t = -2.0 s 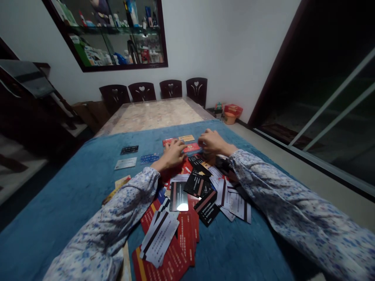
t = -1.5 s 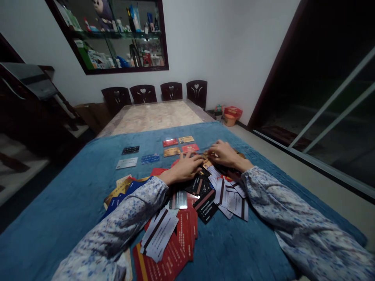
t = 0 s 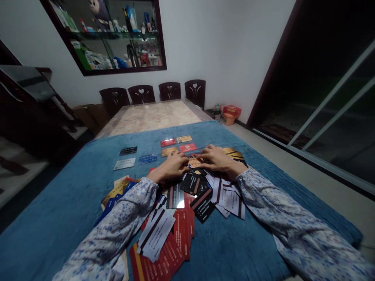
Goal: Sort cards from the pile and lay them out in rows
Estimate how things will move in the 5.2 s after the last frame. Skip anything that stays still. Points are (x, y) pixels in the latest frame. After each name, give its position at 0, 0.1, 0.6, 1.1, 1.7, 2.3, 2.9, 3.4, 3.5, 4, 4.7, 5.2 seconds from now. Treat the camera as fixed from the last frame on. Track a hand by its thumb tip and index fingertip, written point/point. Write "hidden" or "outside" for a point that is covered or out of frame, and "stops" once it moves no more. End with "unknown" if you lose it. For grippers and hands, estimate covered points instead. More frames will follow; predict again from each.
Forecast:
orange-gold card: (195, 163) (195, 163) (193, 162) (193, 161) (192, 161) (191, 153) (187, 144) (186, 140) stops
left hand: (189, 169)/(189, 166) (188, 169)/(189, 166) (187, 169)/(186, 167) (184, 167)/(186, 165) (186, 168)/(184, 165) (184, 160)/(184, 155) (181, 149)/(181, 147) (181, 145)/(181, 143) stops
right hand: (197, 166)/(197, 162) (197, 167)/(197, 162) (196, 167)/(194, 159) (197, 168)/(192, 158) (197, 166)/(192, 160) (197, 157)/(193, 151) (194, 148)/(191, 144) (192, 143)/(190, 141) stops

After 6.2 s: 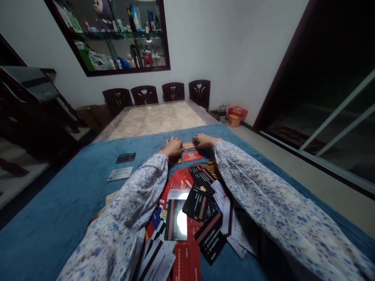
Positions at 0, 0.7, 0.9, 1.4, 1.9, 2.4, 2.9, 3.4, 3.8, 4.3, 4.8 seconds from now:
left hand: (182, 149)/(182, 148) (187, 160)/(192, 156) (191, 168)/(199, 162) (194, 179)/(207, 176) (184, 183)/(198, 177) (186, 184)/(195, 179) (187, 178)/(194, 177) (185, 174)/(191, 174) (188, 175)/(191, 175) (190, 176)/(194, 173) (194, 174)/(196, 173)
right hand: (195, 146)/(193, 144) (204, 148)/(201, 151) (207, 154)/(204, 156) (207, 167)/(206, 168) (200, 183)/(199, 178) (201, 189)/(197, 182) (201, 176)/(198, 179) (205, 174)/(196, 171) (206, 172)/(203, 172) (206, 171)/(203, 170) (199, 170)/(197, 170)

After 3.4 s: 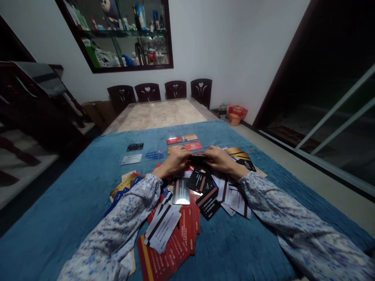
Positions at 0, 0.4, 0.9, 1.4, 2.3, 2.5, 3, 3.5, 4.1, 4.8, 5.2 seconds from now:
black card with white text: (197, 159) (199, 157) (199, 155) (197, 156) (195, 156) (196, 156) (196, 155) (196, 155) (196, 157) (191, 156) (175, 155)
left hand: (188, 160)/(193, 160) (190, 161)/(193, 161) (192, 161)/(196, 159) (195, 159)/(197, 158) (185, 158)/(191, 154) (186, 159)/(191, 154) (189, 164)/(192, 154) (192, 161)/(192, 154) (192, 162)/(192, 157) (184, 164)/(186, 157) (167, 162)/(169, 154)
right hand: (204, 161)/(197, 158) (205, 158)/(203, 159) (206, 157)/(203, 157) (200, 156)/(198, 157) (204, 157)/(199, 151) (204, 159)/(198, 151) (203, 161)/(199, 152) (201, 160)/(198, 153) (201, 160)/(199, 153) (200, 162)/(197, 157) (183, 162)/(181, 156)

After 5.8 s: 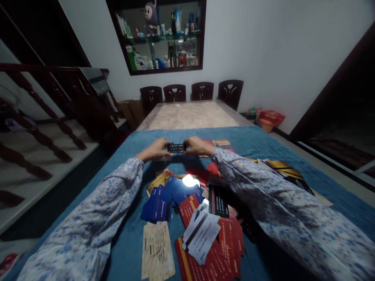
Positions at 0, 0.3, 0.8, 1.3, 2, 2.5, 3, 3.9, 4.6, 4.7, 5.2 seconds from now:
black card with white text: (176, 148) (168, 144) (164, 144) (165, 144) (166, 144) stops
left hand: (170, 155)/(171, 148) (162, 151)/(164, 146) (159, 151)/(162, 145) (160, 150)/(163, 146) (159, 150)/(162, 148) (159, 150)/(163, 144) (159, 148)/(161, 144) (181, 151)/(182, 148) (203, 173)/(205, 171) (200, 174)/(202, 171) (191, 171)/(194, 170)
right hand: (185, 154)/(185, 149) (177, 150)/(177, 146) (173, 150)/(173, 145) (173, 150)/(173, 146) (174, 150)/(172, 147) (173, 150)/(172, 143) (182, 147)/(179, 142) (199, 154)/(195, 153) (217, 168)/(213, 167) (216, 171)/(211, 169) (202, 178)/(201, 170)

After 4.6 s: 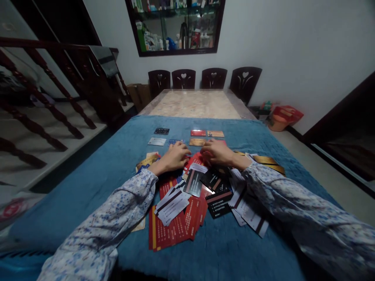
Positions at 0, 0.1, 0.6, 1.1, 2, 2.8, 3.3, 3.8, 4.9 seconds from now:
red card with gold emblem: (189, 162) (189, 162) (185, 159) (185, 159) (184, 156) (184, 155) (183, 156) (186, 150) (176, 156)
left hand: (188, 159)/(191, 157) (185, 160)/(189, 157) (179, 156)/(183, 156) (181, 158)/(181, 156) (178, 154)/(182, 158) (179, 157)/(181, 156) (174, 152)/(180, 154) (171, 149)/(181, 149) (166, 154)/(174, 151)
right hand: (203, 157)/(201, 156) (201, 159)/(198, 157) (187, 163)/(189, 157) (190, 162)/(188, 160) (187, 161)/(191, 161) (185, 157)/(190, 159) (188, 156)/(186, 154) (195, 151)/(190, 148) (186, 155)/(181, 150)

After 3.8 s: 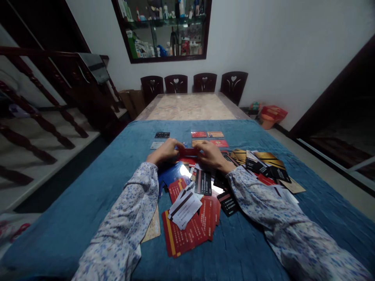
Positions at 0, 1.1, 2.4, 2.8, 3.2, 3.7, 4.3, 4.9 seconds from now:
red card with gold emblem: (188, 152) (180, 159) (183, 159) (185, 157) (193, 154) (218, 144) (230, 135) (231, 132)
left hand: (175, 152)/(185, 152) (172, 157)/(178, 154) (177, 166)/(180, 153) (178, 164)/(181, 154) (186, 161)/(187, 152) (209, 150)/(208, 144) (224, 141)/(223, 137) (229, 136)/(225, 135)
right hand: (199, 152)/(194, 150) (192, 157)/(186, 153) (191, 163)/(188, 152) (193, 165)/(190, 153) (202, 160)/(197, 148) (225, 149)/(223, 143) (239, 140)/(235, 136) (239, 137)/(234, 131)

